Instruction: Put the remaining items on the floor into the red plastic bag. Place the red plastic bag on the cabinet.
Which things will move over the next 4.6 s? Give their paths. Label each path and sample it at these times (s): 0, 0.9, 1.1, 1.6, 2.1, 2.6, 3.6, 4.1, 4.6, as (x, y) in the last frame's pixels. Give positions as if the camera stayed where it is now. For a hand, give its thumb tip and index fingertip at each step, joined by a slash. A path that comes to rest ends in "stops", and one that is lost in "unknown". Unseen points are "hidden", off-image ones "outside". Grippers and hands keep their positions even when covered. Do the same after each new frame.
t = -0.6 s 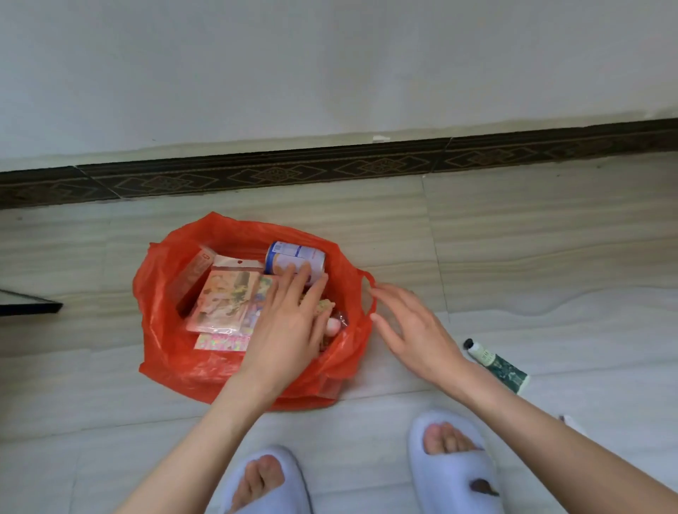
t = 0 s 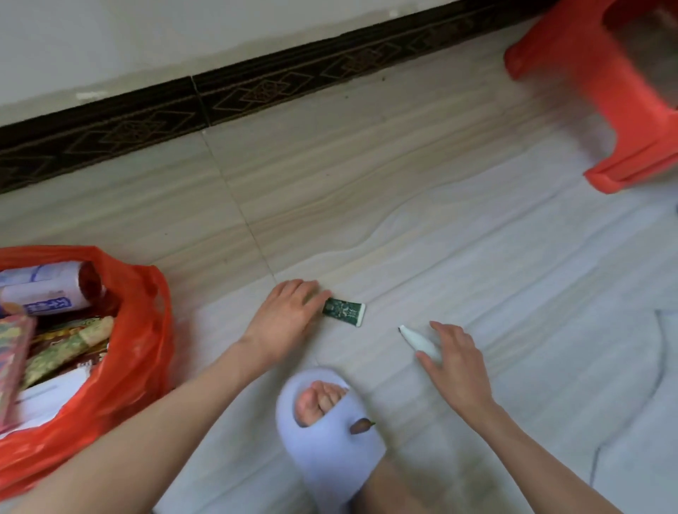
red plastic bag: (69, 360) (69, 360) (69, 360) (69, 360) (69, 360) (27, 374) outside outside hidden
dark green cream tube: (335, 308) (41, 279) outside outside (31, 350) stops
pale green pen-shaped device: (426, 347) (104, 300) outside outside (17, 369) stops
left hand: (312, 317)/(321, 299) (27, 320)/(15, 290) outside outside outside outside outside outside unknown
right hand: (417, 365)/(428, 336) (153, 264)/(161, 244) outside/(3, 237) (32, 346)/(37, 296) (140, 290)/(174, 270) (64, 255)/(54, 275) unknown

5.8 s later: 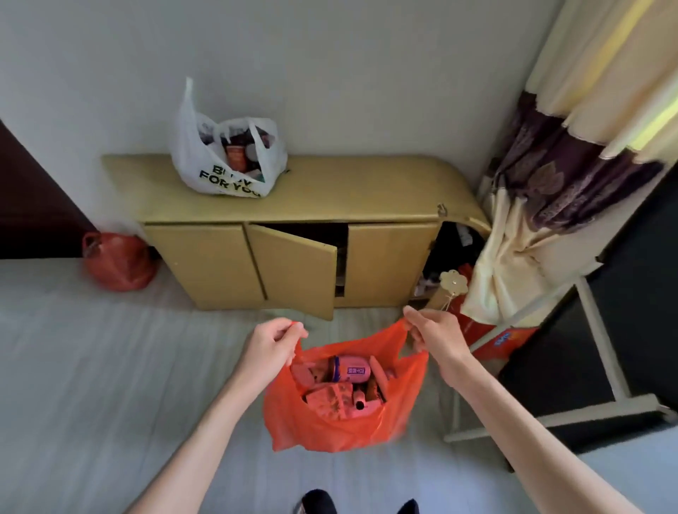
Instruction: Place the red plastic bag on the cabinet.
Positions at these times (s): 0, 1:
red plastic bag: (344, 397) (319, 100)
left hand: (298, 323)/(305, 340) (281, 31)/(286, 36)
right hand: (405, 308)/(405, 329) (341, 19)/(339, 21)

